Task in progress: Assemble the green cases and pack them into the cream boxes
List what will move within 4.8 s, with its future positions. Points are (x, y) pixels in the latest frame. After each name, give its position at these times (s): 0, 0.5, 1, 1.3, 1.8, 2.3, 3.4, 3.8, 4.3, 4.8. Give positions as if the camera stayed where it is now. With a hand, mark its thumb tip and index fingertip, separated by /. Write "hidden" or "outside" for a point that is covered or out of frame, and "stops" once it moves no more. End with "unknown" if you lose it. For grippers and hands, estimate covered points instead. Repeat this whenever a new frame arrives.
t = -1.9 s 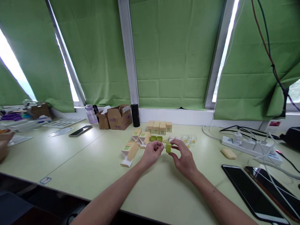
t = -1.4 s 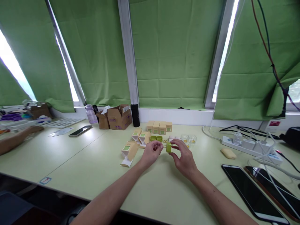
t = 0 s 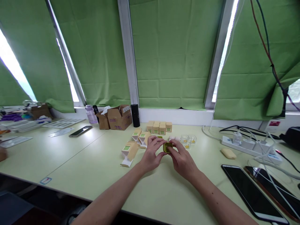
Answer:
green case lid: (167, 148) (167, 147) (168, 146) (170, 146) (168, 151) (161, 141) (158, 139) (158, 138) (162, 137) (163, 142)
left hand: (166, 151)/(168, 142) (166, 151)/(168, 142) (166, 152)/(167, 140) (162, 151)/(167, 140) (165, 153)/(171, 146) (162, 144)/(161, 137) (160, 144)/(155, 136) (160, 143)/(156, 134) (164, 143)/(158, 133) (165, 148)/(162, 137)
right hand: (172, 152)/(163, 147) (172, 152)/(165, 148) (171, 151)/(168, 146) (174, 143)/(175, 142) (172, 144)/(172, 146) (177, 145)/(176, 144) (174, 137)/(171, 139) (174, 142)/(173, 139) (170, 145)/(172, 138) (174, 141)/(173, 138)

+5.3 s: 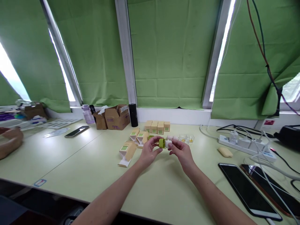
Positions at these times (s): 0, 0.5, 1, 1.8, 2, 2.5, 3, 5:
white cylindrical insert: (168, 144) (168, 146) (168, 146) (167, 145) (166, 145) (165, 147) stops
left hand: (163, 149)/(162, 138) (165, 151)/(164, 140) (166, 152)/(165, 142) (165, 150)/(165, 136) (164, 147)/(163, 136) (165, 146)/(167, 138) (165, 146)/(168, 141) unknown
right hand: (168, 143)/(168, 142) (167, 144)/(166, 145) (167, 144)/(166, 145) (166, 144)/(166, 145) (166, 144)/(166, 146) (168, 150)/(163, 142) stops

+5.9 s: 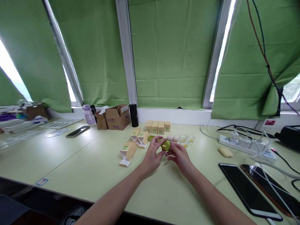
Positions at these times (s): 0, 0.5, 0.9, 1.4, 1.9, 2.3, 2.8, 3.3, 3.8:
green case lid: (166, 146) (160, 140) (158, 139) (157, 139) (155, 138) (155, 138) (158, 141) (161, 143) (162, 144)
white cylindrical insert: (170, 148) (164, 143) (162, 142) (161, 141) (159, 139) (159, 139) (161, 143) (163, 147) hidden
clear plastic case base: (184, 144) (184, 144) (184, 144) (183, 142) (178, 141) (170, 143) (166, 146) (165, 149) (165, 150)
left hand: (163, 151)/(167, 140) (163, 142)/(164, 142) (159, 139)/(161, 143) (158, 139)/(160, 143) (156, 138)/(158, 142) (156, 138)/(159, 141) (160, 141)/(160, 142) (162, 143)/(162, 142) (164, 146)/(162, 141)
right hand: (170, 141)/(168, 145) (181, 141)/(179, 140) (191, 146)/(189, 141) (182, 142)/(184, 144) (183, 136)/(178, 136) (167, 146)/(173, 137) (164, 148)/(170, 141) (164, 149)/(169, 141) (164, 151)/(167, 141)

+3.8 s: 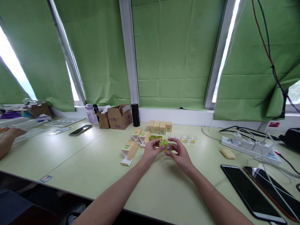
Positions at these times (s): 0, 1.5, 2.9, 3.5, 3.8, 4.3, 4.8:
green case lid: (164, 144) (168, 143) (167, 143) (165, 145) (165, 148) (164, 150) (164, 151)
clear plastic case base: (166, 150) (168, 149) (170, 146) (166, 149) (165, 153) (165, 156) (164, 156)
left hand: (166, 146)/(164, 141) (169, 148)/(166, 140) (168, 147)/(165, 139) (166, 151)/(165, 140) (166, 155)/(165, 144) (166, 157)/(165, 147) (165, 157)/(163, 145)
right hand: (165, 151)/(169, 141) (170, 146)/(170, 140) (172, 145)/(176, 136) (178, 141)/(180, 137) (180, 142)/(181, 138) stops

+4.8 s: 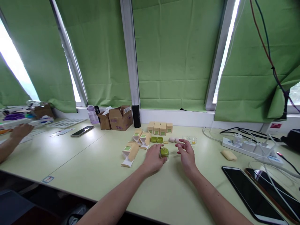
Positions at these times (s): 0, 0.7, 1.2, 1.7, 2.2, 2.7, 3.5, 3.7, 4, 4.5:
cream box with green label: (131, 152) (131, 152) (132, 148) (167, 138) (170, 138) (169, 140) (168, 154) (168, 154) (168, 153) (160, 146)
left hand: (166, 158)/(164, 146) (137, 145)/(133, 135) (134, 149)/(133, 139) (165, 149)/(167, 136) (165, 147)/(162, 134) (164, 149)/(159, 134) (160, 153)/(166, 154) (160, 153)/(166, 154) (161, 154)/(167, 153) (160, 148)/(159, 138)
right hand: (178, 144)/(179, 141) (178, 144)/(178, 141) (177, 144)/(176, 141) (164, 150)/(166, 143) (171, 145)/(172, 138) (171, 150)/(170, 139) (177, 150)/(176, 140) stops

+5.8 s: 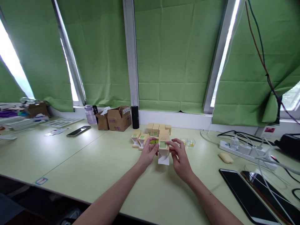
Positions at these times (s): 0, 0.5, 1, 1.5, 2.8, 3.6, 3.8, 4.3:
left hand: (159, 144)/(157, 141) (164, 152)/(162, 141) (163, 150)/(162, 142) (163, 150)/(163, 142) (167, 158)/(163, 138) (162, 151)/(160, 141) stops
right hand: (174, 152)/(167, 143) (171, 150)/(168, 142) (169, 151)/(168, 142) (169, 150)/(168, 143) (170, 149)/(169, 141) (169, 152)/(166, 143) stops

